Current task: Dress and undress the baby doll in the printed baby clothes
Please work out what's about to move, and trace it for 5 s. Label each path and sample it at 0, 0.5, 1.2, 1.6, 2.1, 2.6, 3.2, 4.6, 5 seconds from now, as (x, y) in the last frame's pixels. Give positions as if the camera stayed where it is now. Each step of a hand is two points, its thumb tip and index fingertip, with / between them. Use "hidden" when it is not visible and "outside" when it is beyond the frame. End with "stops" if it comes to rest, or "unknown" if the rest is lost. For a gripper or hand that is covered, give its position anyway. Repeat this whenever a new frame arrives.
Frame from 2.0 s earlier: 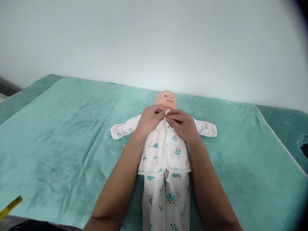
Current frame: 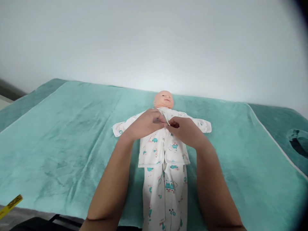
left hand: (167, 126)/(166, 128) (163, 122)/(165, 127) (170, 117)/(169, 121) (170, 119)/(170, 121) (171, 119)/(169, 122) (168, 121)/(169, 119) (168, 120)/(171, 118) (164, 139)/(162, 143) (169, 143)/(170, 143)
right hand: (168, 126)/(173, 132) (169, 121)/(171, 124) (170, 120)/(171, 123) (172, 119)/(173, 123) (168, 125)/(173, 121) (168, 124)/(171, 120) (167, 124)/(171, 119) (167, 145)/(177, 145) (171, 140)/(179, 147)

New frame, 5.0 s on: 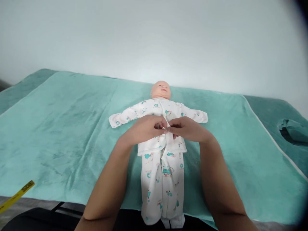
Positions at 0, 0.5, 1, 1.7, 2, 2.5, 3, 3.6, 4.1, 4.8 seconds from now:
left hand: (165, 131)/(166, 131) (163, 124)/(164, 125) (165, 122)/(164, 120) (166, 124)/(165, 121) (166, 124)/(165, 121) (167, 124)/(166, 121) (167, 126)/(166, 122) (162, 129)/(161, 124) (162, 128)/(162, 123) (115, 120)/(111, 119)
right hand: (168, 129)/(175, 135) (165, 121)/(173, 128) (165, 122)/(171, 130) (167, 123)/(171, 131) (167, 123)/(172, 131) (168, 125)/(168, 131) (162, 130)/(169, 127) (163, 129)/(168, 126) (164, 129)/(169, 126) (207, 117)/(209, 118)

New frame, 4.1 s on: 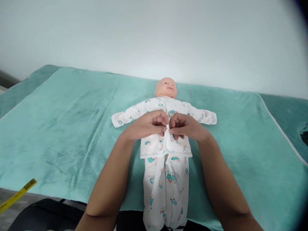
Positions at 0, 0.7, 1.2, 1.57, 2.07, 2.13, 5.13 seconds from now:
white baby shirt with teal print: (166, 126) (166, 124) (165, 123) (166, 123) (171, 122) stops
left hand: (167, 132)/(167, 126) (118, 119)/(114, 118) (104, 114)/(103, 112) unknown
right hand: (170, 132)/(174, 129) (216, 118)/(218, 119) (223, 113)/(222, 113) (220, 123)/(218, 122) (193, 174)/(192, 166) (192, 192)/(192, 177) (199, 205)/(203, 169)

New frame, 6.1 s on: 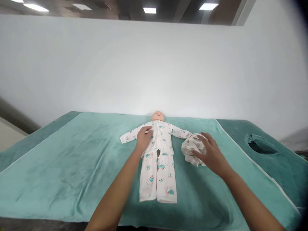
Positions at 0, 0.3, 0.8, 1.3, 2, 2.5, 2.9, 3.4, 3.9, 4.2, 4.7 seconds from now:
crumpled cream baby clothes: (195, 150) (201, 148) stops
left hand: (151, 129)/(152, 126) (153, 123)/(157, 121) (154, 123)/(158, 120) (154, 125)/(159, 122) (154, 123)/(157, 120) (154, 130)/(157, 129) (155, 130)/(159, 129) (155, 130)/(160, 129) (155, 130)/(160, 129) (155, 129)/(159, 128) (156, 137)/(159, 137)
right hand: (192, 150)/(193, 137) (155, 122)/(158, 126) (158, 121)/(160, 125) (160, 121)/(160, 125) (160, 121)/(161, 123) (158, 133)/(160, 134) (161, 132)/(160, 134) (161, 129)/(161, 131) (161, 129)/(160, 131) (163, 128)/(163, 129) (162, 139)/(163, 141)

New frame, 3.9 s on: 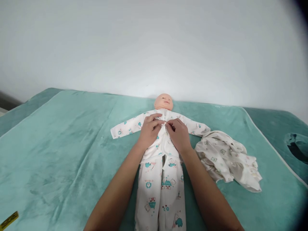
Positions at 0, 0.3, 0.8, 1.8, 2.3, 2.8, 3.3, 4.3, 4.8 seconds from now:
white baby shirt with teal print: (163, 135) (163, 134) (162, 134) (163, 135) (162, 134) (162, 134) (162, 134) (149, 128) (141, 131)
left hand: (160, 124)/(167, 124) (160, 125)/(165, 124) (161, 137)/(164, 137) (161, 134)/(165, 133) (161, 133)/(163, 133) (162, 135)/(162, 132) (161, 135)/(161, 133) (144, 125)/(147, 116) (136, 118)/(137, 116)
right hand: (168, 124)/(166, 126) (171, 123)/(172, 125) (169, 141)/(171, 145) (168, 132)/(166, 134) (166, 130)/(165, 132) (166, 130)/(165, 131) (165, 133)/(166, 134) (173, 124)/(170, 119) (144, 122)/(146, 119)

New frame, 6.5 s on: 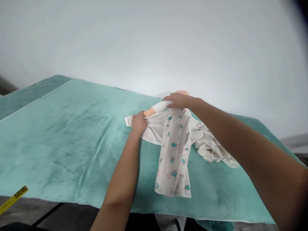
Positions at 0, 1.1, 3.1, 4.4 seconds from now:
baby doll: (180, 103) (173, 104) (165, 105) (165, 105)
white baby shirt with teal print: (154, 127) (189, 129) (183, 128) (183, 128)
white baby pants with teal print: (175, 153) (175, 153) (168, 154) (167, 166)
left hand: (143, 121)/(147, 114) (174, 117)/(175, 111) (161, 116)/(158, 112) (154, 145)/(154, 141)
right hand: (167, 107)/(162, 103) (197, 123)/(196, 122) (183, 125)/(181, 120) (182, 141)/(182, 142)

